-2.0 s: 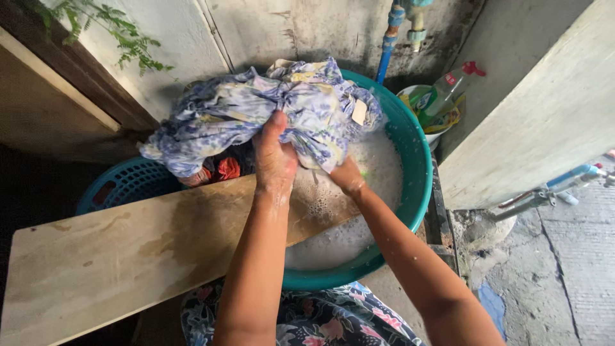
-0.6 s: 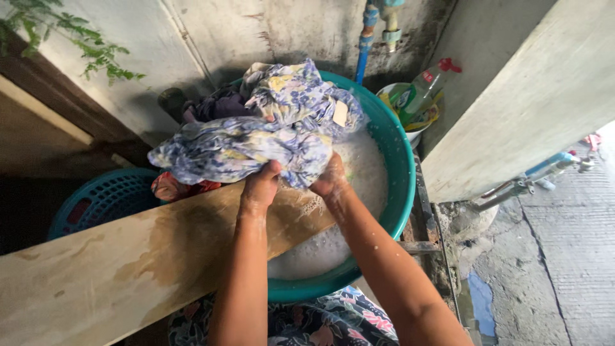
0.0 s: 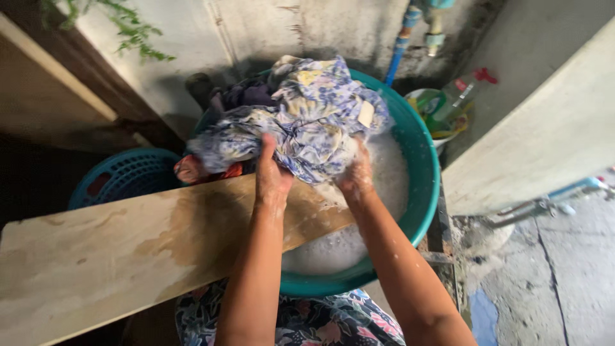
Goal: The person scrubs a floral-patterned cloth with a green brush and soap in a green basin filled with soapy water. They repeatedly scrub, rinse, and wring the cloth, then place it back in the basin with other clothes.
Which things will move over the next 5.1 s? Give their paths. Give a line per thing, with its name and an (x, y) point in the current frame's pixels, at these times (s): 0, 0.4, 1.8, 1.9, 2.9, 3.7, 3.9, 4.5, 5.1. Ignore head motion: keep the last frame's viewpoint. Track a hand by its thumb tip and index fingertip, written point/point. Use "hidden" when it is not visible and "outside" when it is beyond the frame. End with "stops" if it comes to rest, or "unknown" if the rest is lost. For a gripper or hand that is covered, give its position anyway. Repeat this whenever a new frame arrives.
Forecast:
blue and white floral cloth: (279, 144) (272, 135) (277, 120) (277, 118) (281, 118) (346, 131) (342, 132) (167, 123) (127, 146)
left hand: (272, 137)/(281, 128) (285, 138)/(291, 138) (294, 140)/(293, 121) (295, 144)/(294, 121) (302, 117)/(317, 119) (320, 158)/(315, 122) (318, 161)/(314, 122) (202, 126)/(182, 113) (113, 134)/(97, 155)
right hand: (353, 137)/(337, 130) (306, 174)/(309, 159) (299, 180)/(310, 157) (302, 179)/(310, 154) (305, 179)/(314, 164) (290, 202)/(278, 189) (289, 205)/(278, 191) (230, 181)/(229, 161) (114, 124)/(124, 118)

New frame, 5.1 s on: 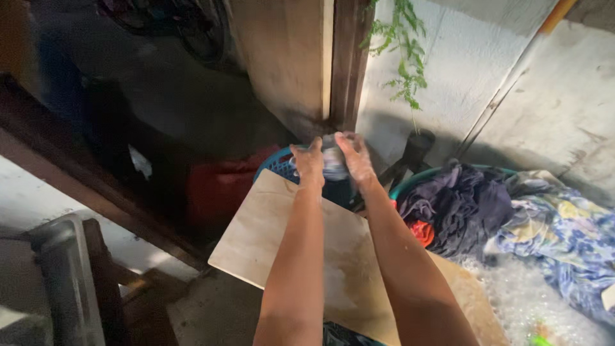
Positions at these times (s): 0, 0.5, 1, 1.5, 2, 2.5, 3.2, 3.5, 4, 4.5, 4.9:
blue and white floral cloth: (332, 159) hidden hidden hidden hidden hidden (323, 263) stops
green scrub brush: (540, 337) (540, 337) (517, 320) (499, 306) (546, 222) (534, 235) stops
long wooden board: (351, 269) (351, 269) (351, 269) (346, 282) (350, 284) (334, 266) (376, 258) (373, 258) (379, 275) (379, 268) (393, 271)
left hand: (319, 137)/(293, 142) (357, 151)/(341, 141) outside/(514, 339) outside (482, 320)/(493, 289) outside (520, 331)/(554, 334) (511, 327)/(552, 337) (522, 342)/outside (528, 332)/(536, 331) (557, 342)/(546, 333)
right hand: (338, 137)/(342, 135) (368, 184)/(363, 177) (492, 330)/(514, 308) (485, 331)/(490, 290) (499, 220)/(543, 218) (527, 262)/(525, 263) (460, 309)/(461, 305) (424, 292)/(423, 286) (406, 302)/(406, 295) (427, 317)/(425, 309) outside

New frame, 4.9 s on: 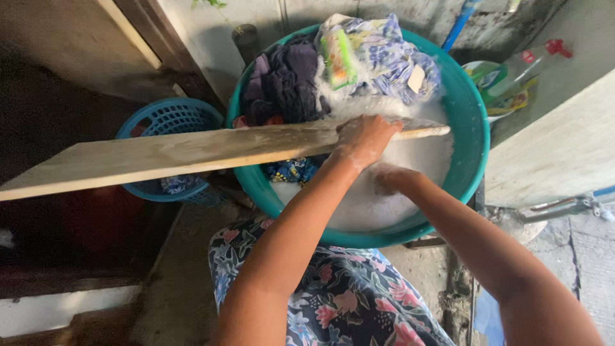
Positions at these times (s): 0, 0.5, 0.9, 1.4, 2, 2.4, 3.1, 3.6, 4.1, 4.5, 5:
long wooden board: (226, 152) (234, 163) (241, 164) (240, 163) (229, 163) (228, 161) (221, 165) (223, 163) (230, 174) (226, 186) (218, 185)
black garment: hidden hidden hidden hidden hidden hidden hidden hidden (394, 132) (367, 125) (363, 102)
left hand: (394, 134)/(391, 135) (386, 146)/(394, 142) (389, 145)/(396, 139) (386, 143)/(393, 139) (374, 147)/(384, 138) (369, 147)/(381, 140) (373, 149)/(382, 143) (359, 153)/(376, 142) (351, 188)/(376, 172) (356, 210)/(375, 196) (363, 215)/(375, 199)
right hand: (382, 190)/(381, 188) (318, 205)/(317, 200) (334, 205)/(333, 199) (331, 199)/(329, 193) (341, 203)/(339, 194) (400, 182)/(402, 176) (360, 198)/(356, 168) (382, 189)/(372, 171) (393, 135)/(384, 122) (393, 108)/(387, 92) (408, 74)/(411, 72)

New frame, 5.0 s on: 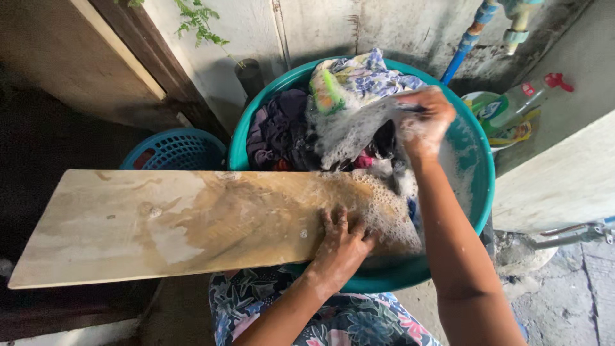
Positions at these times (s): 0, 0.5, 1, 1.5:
long wooden board: (216, 219) (209, 211) stops
black garment: (360, 130) (396, 125) (343, 152) (332, 139)
left hand: (363, 244)/(376, 227) (355, 231)/(376, 214) (353, 173)/(356, 161) (309, 110)/(313, 92)
right hand: (404, 103)/(406, 101) (464, 105)/(471, 105) (390, 176)/(389, 154) (344, 117)/(340, 105)

